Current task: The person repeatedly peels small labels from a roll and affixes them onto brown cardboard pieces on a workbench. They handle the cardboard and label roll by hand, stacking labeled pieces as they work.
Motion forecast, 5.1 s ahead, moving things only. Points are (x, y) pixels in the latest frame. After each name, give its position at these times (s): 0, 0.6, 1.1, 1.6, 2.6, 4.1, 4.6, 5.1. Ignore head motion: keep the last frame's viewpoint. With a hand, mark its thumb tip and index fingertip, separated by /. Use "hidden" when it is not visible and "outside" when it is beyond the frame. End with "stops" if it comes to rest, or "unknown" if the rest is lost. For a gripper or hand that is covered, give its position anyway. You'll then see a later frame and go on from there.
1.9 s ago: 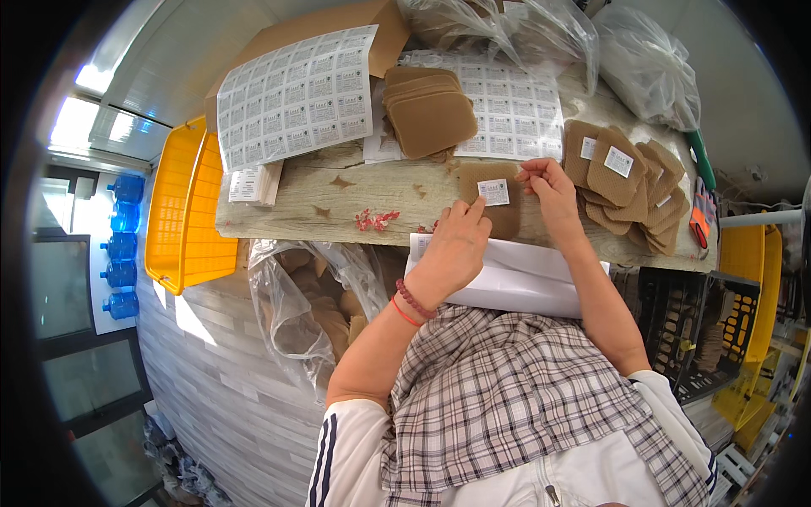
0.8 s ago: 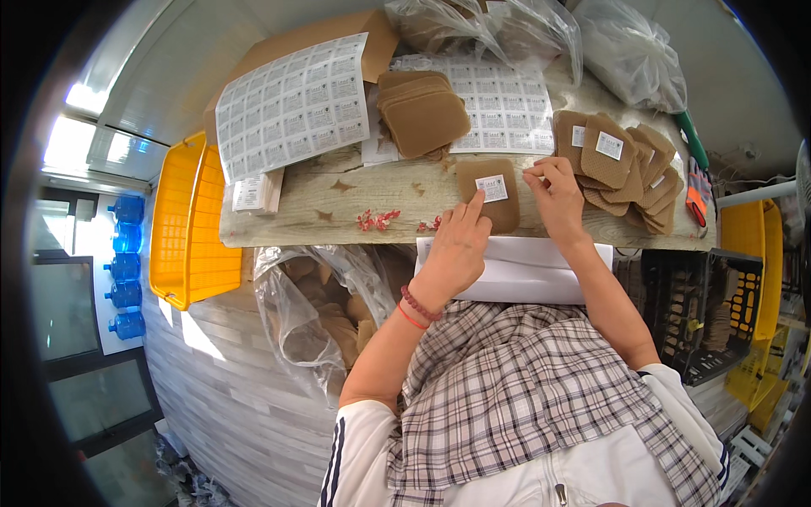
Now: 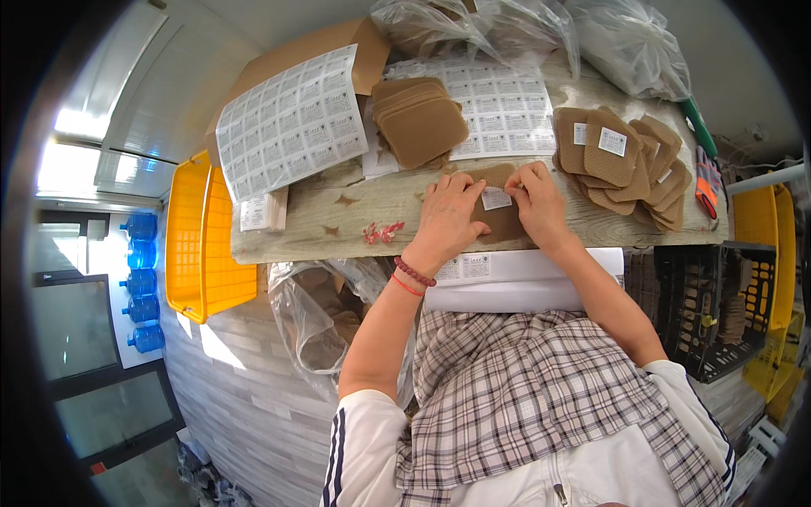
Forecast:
rolled white label sheet: (522, 280) (522, 280) (522, 280) (522, 280) (522, 280) (522, 280) (535, 290) (524, 281)
brown cardboard piece: (494, 203) (491, 199) (491, 199) (491, 197) (493, 197) (498, 199) (578, 167) (578, 167)
small white label: (495, 196) (502, 185) (497, 189) (496, 189) (494, 189) (498, 189) (578, 162) (578, 162)
left hand: (484, 227)/(483, 186) (484, 238)/(485, 209) (489, 243)/(487, 213) (489, 243)/(487, 213) (486, 243)/(485, 201) (475, 253)/(476, 229) (461, 278)/(462, 259) (401, 171)/(397, 167)
right hand: (511, 189)/(511, 186) (515, 171)/(517, 173) (510, 173)/(512, 173) (510, 174)/(512, 174) (509, 175)/(511, 174) (513, 165)/(516, 162) (570, 191)/(568, 182) (540, 178)/(538, 161)

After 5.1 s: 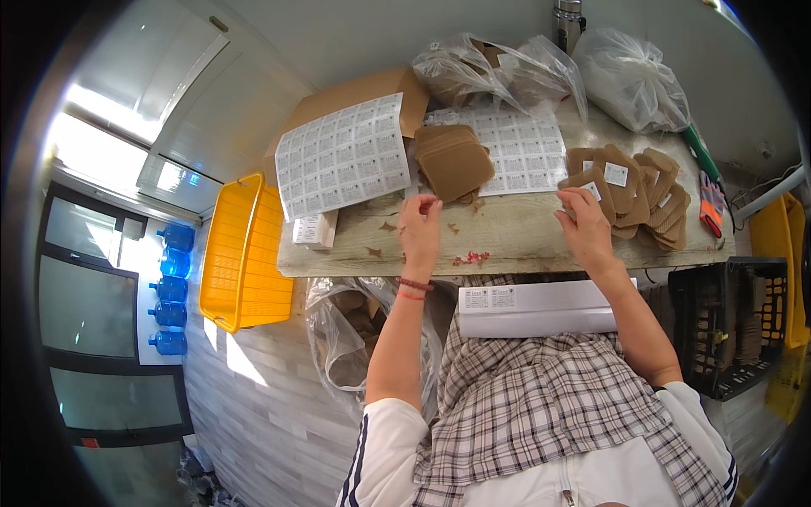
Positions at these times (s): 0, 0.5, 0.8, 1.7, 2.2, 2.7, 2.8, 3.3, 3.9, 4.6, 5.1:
thick stack of blank cardboard pieces: (454, 164) (458, 159) (452, 158) (483, 230) (484, 230) (481, 230) (481, 230) (481, 230) (481, 230) (481, 230) (499, 230)
brown cardboard piece: hidden hidden hidden (463, 156) (500, 147) (497, 224) (497, 224) (497, 224) (497, 224) hidden hidden
thin stack of blank cardboard pieces: hidden hidden hidden (456, 171) (456, 171) (456, 171) (461, 169) (458, 167) (452, 176) (486, 212) (499, 218)
left hand: (440, 204)/(437, 200) (459, 190)/(459, 186) (454, 186)/(458, 184) (477, 222)/(476, 214) (468, 219)/(450, 203) (438, 196)/(434, 191) (442, 179)/(427, 178) (439, 167)/(427, 163) (442, 187)/(428, 162) (443, 214)/(444, 201) (471, 219)/(458, 203)
right hand: (557, 211)/(556, 197) (463, 159)/(465, 116) (464, 169)/(465, 120) (495, 156)/(485, 150) (517, 124)/(509, 123) (492, 161)/(495, 152) (480, 161)/(488, 148) (468, 168)/(470, 147) (463, 186)/(457, 148) (518, 220)/(498, 208) (518, 198)/(519, 183)

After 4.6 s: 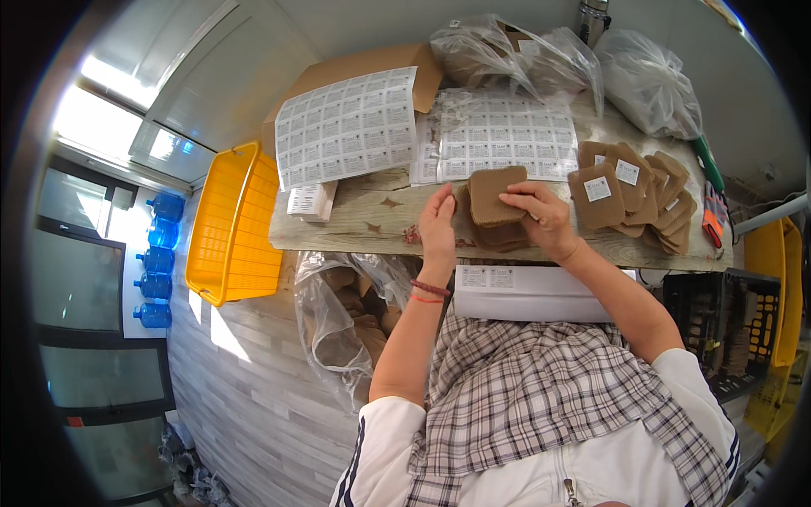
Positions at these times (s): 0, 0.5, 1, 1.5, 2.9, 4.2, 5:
thick stack of blank cardboard pieces: (494, 233) (508, 215) stops
small white label: (501, 278) (501, 278) (501, 278) (501, 278) (507, 282) (518, 200) (513, 201)
left hand: (446, 195)/(448, 182) (475, 201)/(462, 184) (503, 218)/(477, 181) (494, 225)/(488, 204) (489, 282)/(491, 272) (502, 253)/(499, 238) (509, 254)/(507, 227)
right hand: (524, 206)/(506, 192) (525, 185)/(526, 169) (523, 172)/(528, 152) (606, 186)/(606, 182) (524, 275)/(527, 269) (529, 188)/(532, 190) (525, 190)/(529, 189)

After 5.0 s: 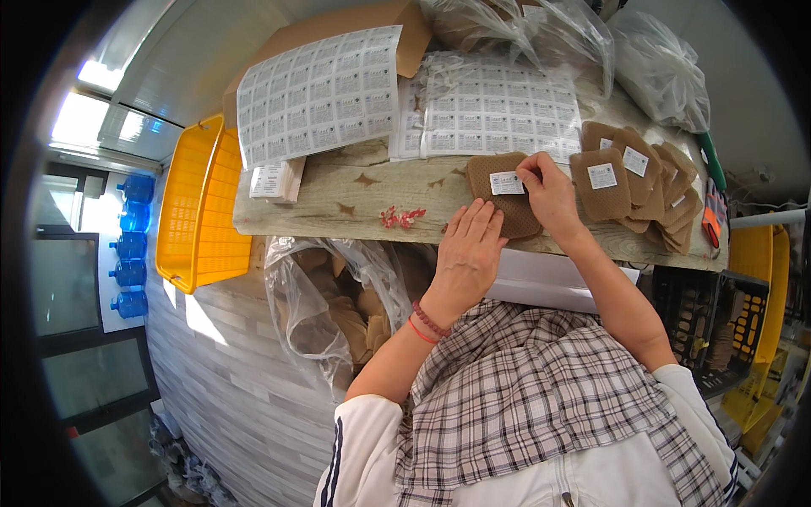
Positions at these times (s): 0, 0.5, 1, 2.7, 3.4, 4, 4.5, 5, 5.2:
small white label: (507, 183) (505, 185) (499, 188) (622, 182) stops
brown cardboard piece: (504, 195) (505, 195) (498, 198) (621, 189) stops
small white label: hidden hidden hidden (466, 274) (466, 282) (471, 286) (520, 221) (504, 186) (504, 188)
left hand: (501, 242)/(500, 213) (499, 240)/(501, 214) (496, 246)/(497, 217) (457, 274)/(457, 250) (457, 277)/(460, 254) (447, 260)/(456, 249) (437, 260)/(452, 253) (482, 245)/(497, 216) (482, 244)/(496, 216)
right hand: (520, 170)/(524, 169) (519, 172)/(522, 171) (514, 180)/(512, 157) (505, 271)/(505, 259) (492, 279)/(483, 273) (489, 277)/(488, 275) (535, 210)/(536, 209) (516, 171)/(517, 170) (515, 172)/(518, 171)

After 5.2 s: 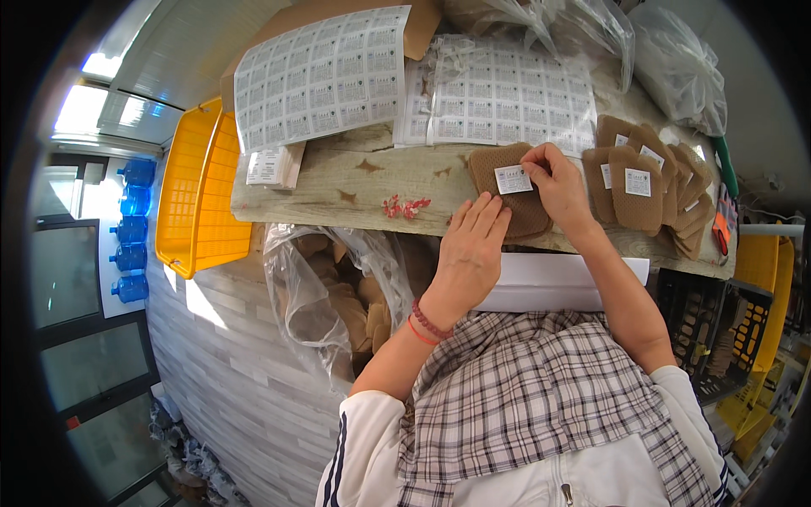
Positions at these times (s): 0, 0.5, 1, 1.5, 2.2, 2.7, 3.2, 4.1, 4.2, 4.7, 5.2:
small white label: (513, 179) (511, 180) (506, 180) (504, 177) (646, 164) (626, 154) (612, 114) (650, 119) (657, 119) (698, 114) outside
brown cardboard piece: (511, 189) (509, 189) (508, 190) (506, 186) (637, 168) (624, 162) (609, 119) (645, 120) (651, 119) (689, 114) outside
pile of labeled cardboard pieces: (650, 183) (650, 183) (650, 183) (650, 183) (650, 183) (642, 175) (643, 157) (644, 157) (648, 157) (668, 145) (579, 22)
clear plastic bag of cardboard pieces: (541, 25) (541, 25) (541, 25) (541, 25) (541, 25) (541, 25) (541, 25) (541, 25) (541, 25) (544, 7) outside
left hand: (489, 238)/(505, 209) (490, 235)/(504, 202) (497, 233)/(507, 194) (495, 229)/(504, 189) (527, 220)/(536, 179) (618, 164)/(574, 142) (619, 118)/(609, 122) (638, 138)/(626, 123) (646, 135)/(635, 122) (525, 30)/(531, 30) outside
right hand: (526, 163)/(529, 162) (524, 164)/(528, 163) (524, 166)/(524, 156) (525, 157)/(524, 152) (671, 152)/(677, 144) (700, 173)/(693, 180) (688, 135)/(671, 152) (652, 137)/(642, 140) (656, 138)/(645, 139) (689, 133)/(667, 120) (601, 2)/(563, 1)

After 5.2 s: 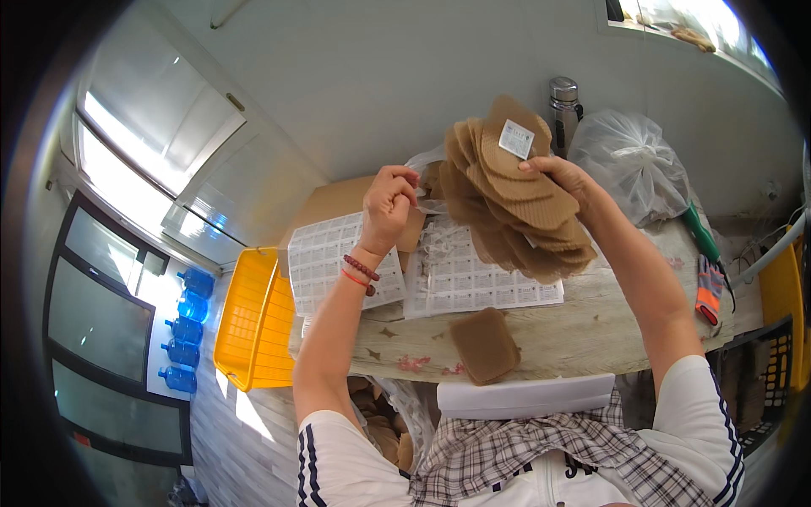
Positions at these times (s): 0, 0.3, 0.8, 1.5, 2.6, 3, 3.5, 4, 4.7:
rolled white label sheet: (526, 397) (526, 397) (526, 397) (526, 397) (526, 397) (526, 402) (521, 411) (575, 423) (661, 494)
small white label: (516, 139) (458, 182) (519, 107) (504, 99) (514, 134) hidden hidden hidden hidden
brown cardboard piece: (514, 142) (458, 188) (517, 109) (501, 98) hidden hidden hidden hidden hidden
pile of labeled cardboard pieces: (513, 194) (488, 220) (519, 154) (483, 133) (503, 149) stops
clear plastic bag of cardboard pieces: (435, 181) (469, 158) (463, 182) (481, 181) (488, 185) stops
left hand: (406, 194)/(414, 196) (395, 142)/(403, 133) (410, 170)/(420, 164) (402, 116)/(416, 97) (373, 151)/(372, 134) (472, 422)/(475, 401) (478, 437)/(481, 410) (530, 420)/(555, 410) (533, 405)/(556, 390)
right hand: (522, 170)/(502, 174) (473, 200)/(467, 197) (525, 121)/(510, 134) (493, 113)/(493, 123) (579, 226)/(571, 218) (548, 415)/(545, 385) (550, 427)/(538, 405) (614, 447)/(617, 436) (671, 489)/(674, 486)

